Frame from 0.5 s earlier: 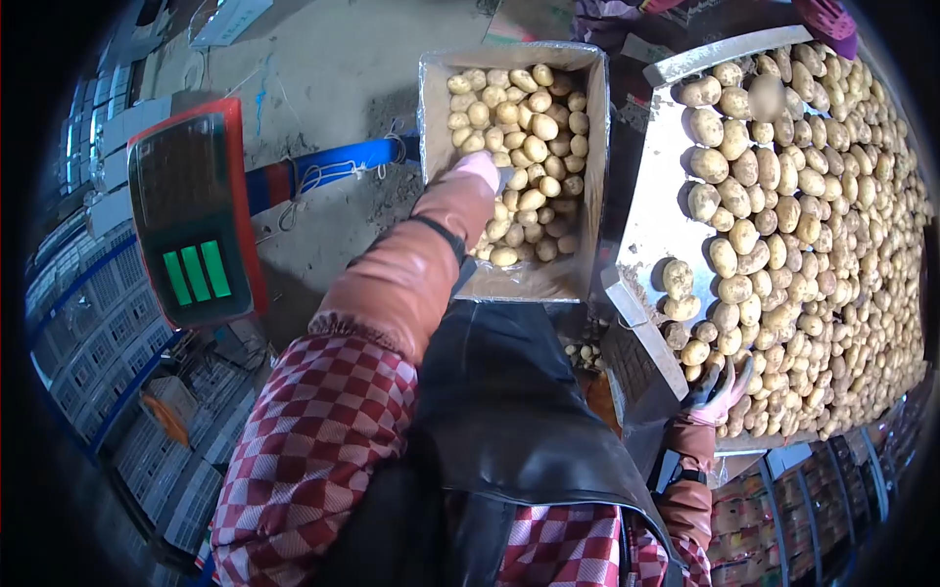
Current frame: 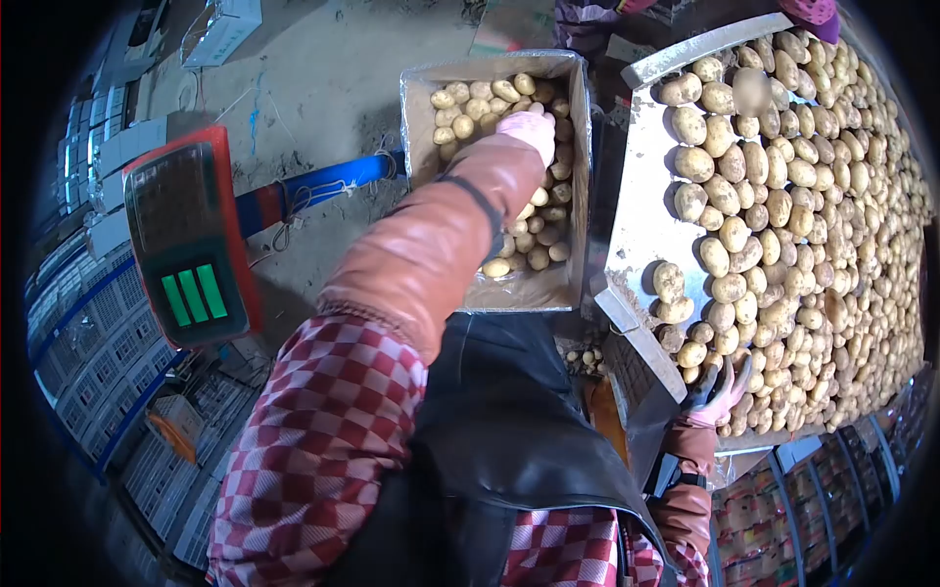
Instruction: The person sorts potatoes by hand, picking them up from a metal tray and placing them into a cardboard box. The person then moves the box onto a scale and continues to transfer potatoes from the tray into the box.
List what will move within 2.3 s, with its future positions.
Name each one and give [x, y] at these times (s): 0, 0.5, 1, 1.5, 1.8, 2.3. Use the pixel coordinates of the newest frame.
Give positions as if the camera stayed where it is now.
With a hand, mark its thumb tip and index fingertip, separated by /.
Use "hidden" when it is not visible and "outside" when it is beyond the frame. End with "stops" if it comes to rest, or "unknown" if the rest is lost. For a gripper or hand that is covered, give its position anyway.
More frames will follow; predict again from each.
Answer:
left hand: [548, 135]/[552, 121] [551, 125]/[549, 112] [496, 92]/[489, 85] [474, 93]/[468, 81] unknown

